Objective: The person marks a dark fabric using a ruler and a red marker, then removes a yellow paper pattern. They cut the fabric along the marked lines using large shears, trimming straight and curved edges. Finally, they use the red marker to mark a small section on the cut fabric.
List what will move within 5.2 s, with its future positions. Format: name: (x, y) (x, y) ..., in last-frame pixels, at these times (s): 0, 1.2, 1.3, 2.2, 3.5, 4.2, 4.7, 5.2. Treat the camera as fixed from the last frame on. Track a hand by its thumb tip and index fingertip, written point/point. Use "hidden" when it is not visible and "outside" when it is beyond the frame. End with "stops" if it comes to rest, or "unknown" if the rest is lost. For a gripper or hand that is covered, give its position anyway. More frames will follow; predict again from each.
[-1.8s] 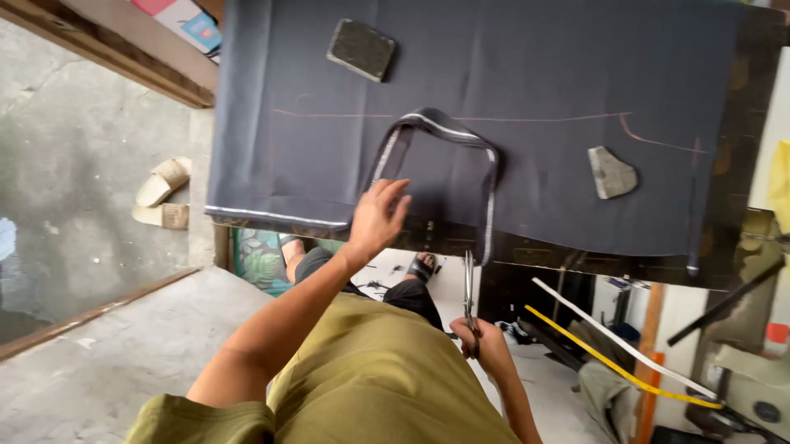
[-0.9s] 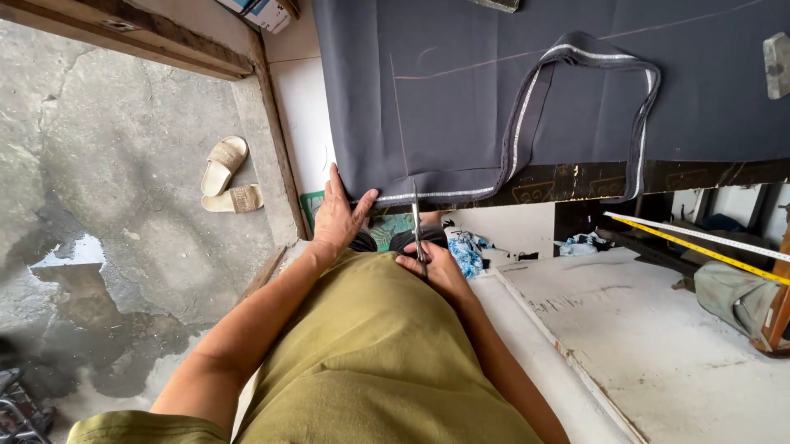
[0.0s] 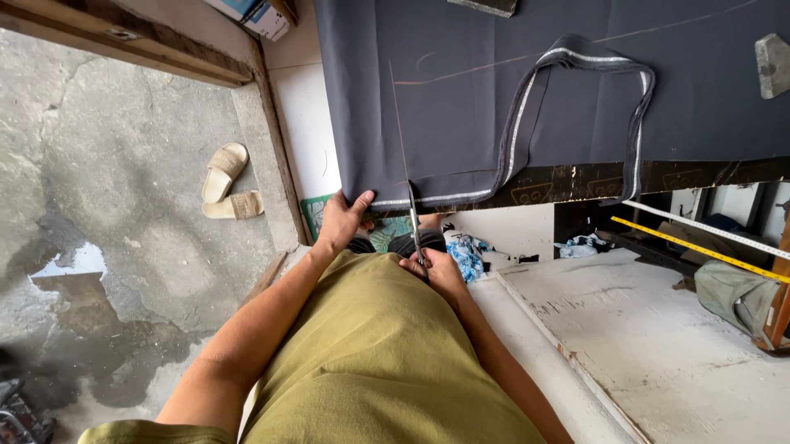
large metal shears: (416, 231) (409, 190) (408, 184) (401, 141) (548, 235) (599, 301) (577, 238) (524, 203)
large dark fabric: (531, 92) (531, 72) (532, 67) (537, 56) (523, 63) (579, 52) stops
long white-striped fabric strip: (576, 53) (576, 53) (576, 53) (576, 53) (576, 53) (576, 53) (590, 144) (616, 127)
left hand: (377, 189)/(369, 203) (373, 188)/(363, 192) (374, 188)/(363, 193) (374, 188)/(366, 201) (364, 184)/(349, 189) (381, 191)/(357, 186) (475, 204)/(466, 207) (456, 214)/(450, 214)
right hand: (398, 262)/(407, 265) (390, 212)/(402, 222) (386, 202)/(402, 217) (377, 161)/(398, 181) (553, 252)/(513, 256) (607, 329)/(621, 336) (580, 276)/(585, 270) (548, 231)/(546, 214)

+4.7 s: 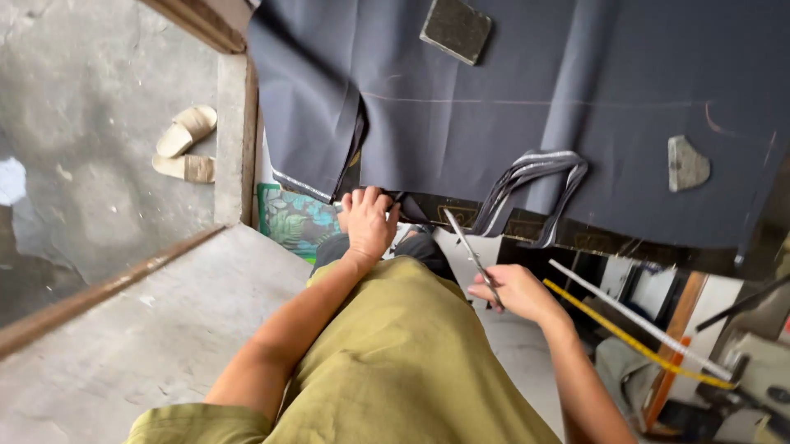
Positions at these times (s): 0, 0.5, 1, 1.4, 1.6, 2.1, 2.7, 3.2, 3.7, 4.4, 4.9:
large metal shears: (475, 259) (434, 211) (507, 189) (572, 271) (635, 267) (757, 196) (694, 192) (448, 151) (490, 116) (496, 112) (515, 151)
large dark fabric: (506, 111) (506, 111) (506, 111) (506, 111) (506, 111) (506, 111) (518, 81) (497, 85) (520, 92) (521, 95) (488, 114)
long white-striped fabric strip: (512, 183) (534, 169) (522, 182) (572, 195) (572, 195) hidden hidden hidden hidden hidden hidden
left hand: (398, 208)/(387, 207) (380, 215)/(374, 214) (351, 237)/(333, 228) (431, 139)/(428, 106) (441, 136)/(428, 100) (435, 133)/(418, 98) (258, 127)/(258, 133) (259, 164)/(245, 163) (239, 56)/(278, 83) (266, 60)/(234, 32) (455, 120)/(452, 78)
right hand: (468, 294)/(477, 292) (448, 242)/(454, 229) (512, 224)/(522, 214) (587, 291)/(590, 299) (611, 280)/(622, 278) (717, 205)/(760, 206) (660, 199)/(679, 198) (428, 186)/(447, 170) (468, 146)/(487, 142) (474, 140)/(500, 132) (497, 176)/(507, 175)

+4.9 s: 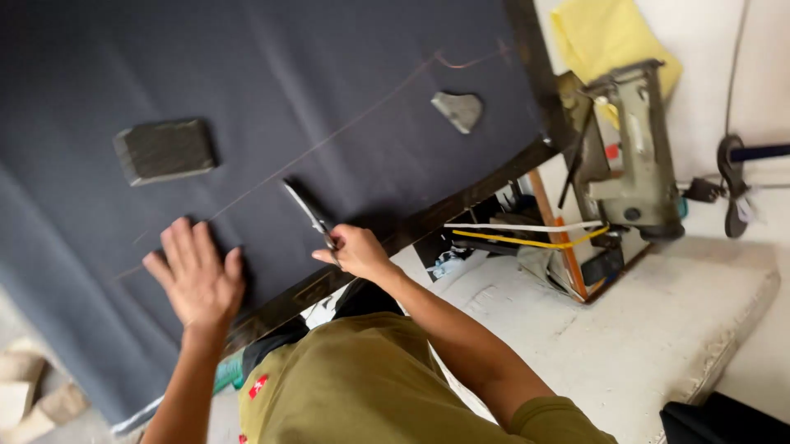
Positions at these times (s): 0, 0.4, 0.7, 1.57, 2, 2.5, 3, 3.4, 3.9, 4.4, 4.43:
large metal shears: (317, 222) (522, 176) (544, 173) (533, 190) (534, 192) (522, 198) (585, 153) outside (551, 27) stops
left hand: (237, 250)/(199, 222) (283, 227)/(244, 217) (276, 238)/(235, 247) (497, 177)/(505, 161) (499, 179)/(511, 160) (501, 178)/(513, 158) (507, 162)/(507, 151) (528, 96)/(526, 78) (540, 90)/(534, 67) stops
right hand: (318, 257)/(329, 242) (511, 191)/(512, 195) (533, 187)/(535, 198) (539, 210)/(536, 210) (539, 213)/(538, 212) (531, 221)/(530, 216) (599, 180)/(612, 176) (582, 22)/(590, 19) (580, 40)/(577, 23) (575, 36)/(571, 20) (575, 37)/(570, 22)

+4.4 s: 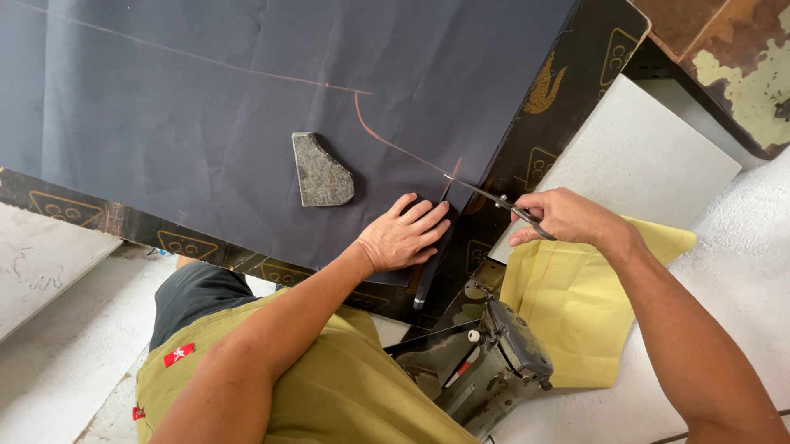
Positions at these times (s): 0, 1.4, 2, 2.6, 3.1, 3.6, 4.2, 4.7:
large metal shears: (502, 201) (481, 191) (460, 182) (438, 168) (413, 158) (393, 155) (372, 164) (356, 161)
left hand: (436, 249)/(448, 223) (414, 237)/(423, 210) (412, 234)/(422, 208) (411, 233)/(419, 207) (348, 161)/(330, 109) (347, 161)/(330, 107) (345, 162)/(329, 107) (338, 157)/(327, 110)
right hand: (507, 249)/(529, 230) (490, 238)/(502, 217) (468, 231)/(480, 209) (445, 217)/(459, 195) (418, 211)/(442, 192) (394, 202)/(420, 192) (353, 198)/(371, 204) (329, 188)/(344, 202)

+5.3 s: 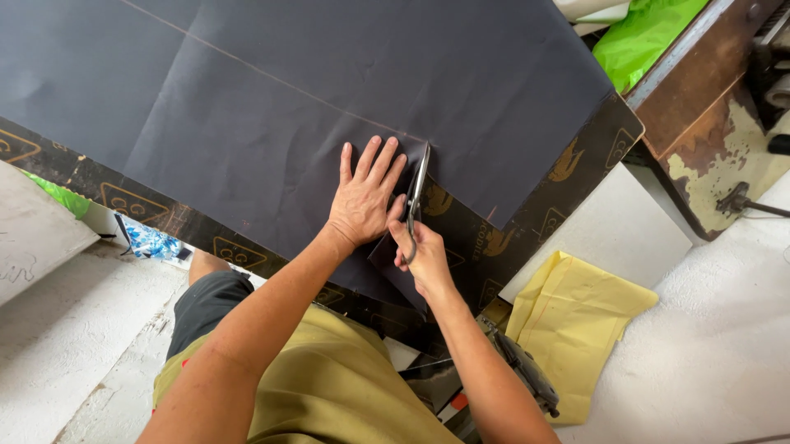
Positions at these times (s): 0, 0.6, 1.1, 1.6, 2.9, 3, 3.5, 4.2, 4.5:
large metal shears: (415, 203) (460, 153) (454, 154) (435, 145) (416, 135) (416, 136) (392, 129) (367, 119) (339, 105)
left hand: (405, 197)/(406, 156) (407, 199)/(406, 157) (408, 197)/(403, 156) (407, 197)/(400, 157) (441, 235)/(451, 214) (374, 187)/(371, 162) (348, 184)/(312, 133) stops
right hand: (390, 221)/(391, 235) (472, 196)/(479, 176) (469, 197)/(479, 179) (451, 188)/(467, 169) (430, 178)/(442, 158) (431, 181)/(444, 161) (407, 172)/(427, 158) (377, 164)/(399, 149) (347, 152)/(370, 134)

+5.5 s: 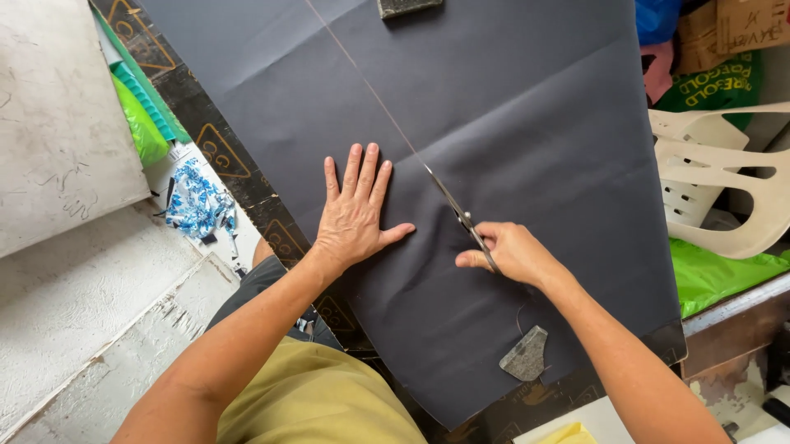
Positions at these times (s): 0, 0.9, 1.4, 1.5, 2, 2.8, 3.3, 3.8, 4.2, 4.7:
large metal shears: (464, 218) (437, 182) (416, 153) (417, 155) (399, 129) (371, 88) (359, 65) (314, 15) outside outside
left hand: (415, 230)/(389, 161) (412, 228)/(387, 161) (405, 224)/(384, 158) (380, 184)/(358, 117) (330, 103)/(287, 14) (323, 99)/(284, 13) (299, 53)/outside outside outside outside
right hand: (459, 263)/(480, 256) (426, 227)/(453, 224) (406, 201)/(431, 199) (409, 204)/(434, 202) (394, 179)/(418, 173) (365, 139)/(392, 134) (354, 119)/(382, 113) (305, 70)/(348, 55) (291, 56)/(324, 58) (284, 46)/(313, 49)

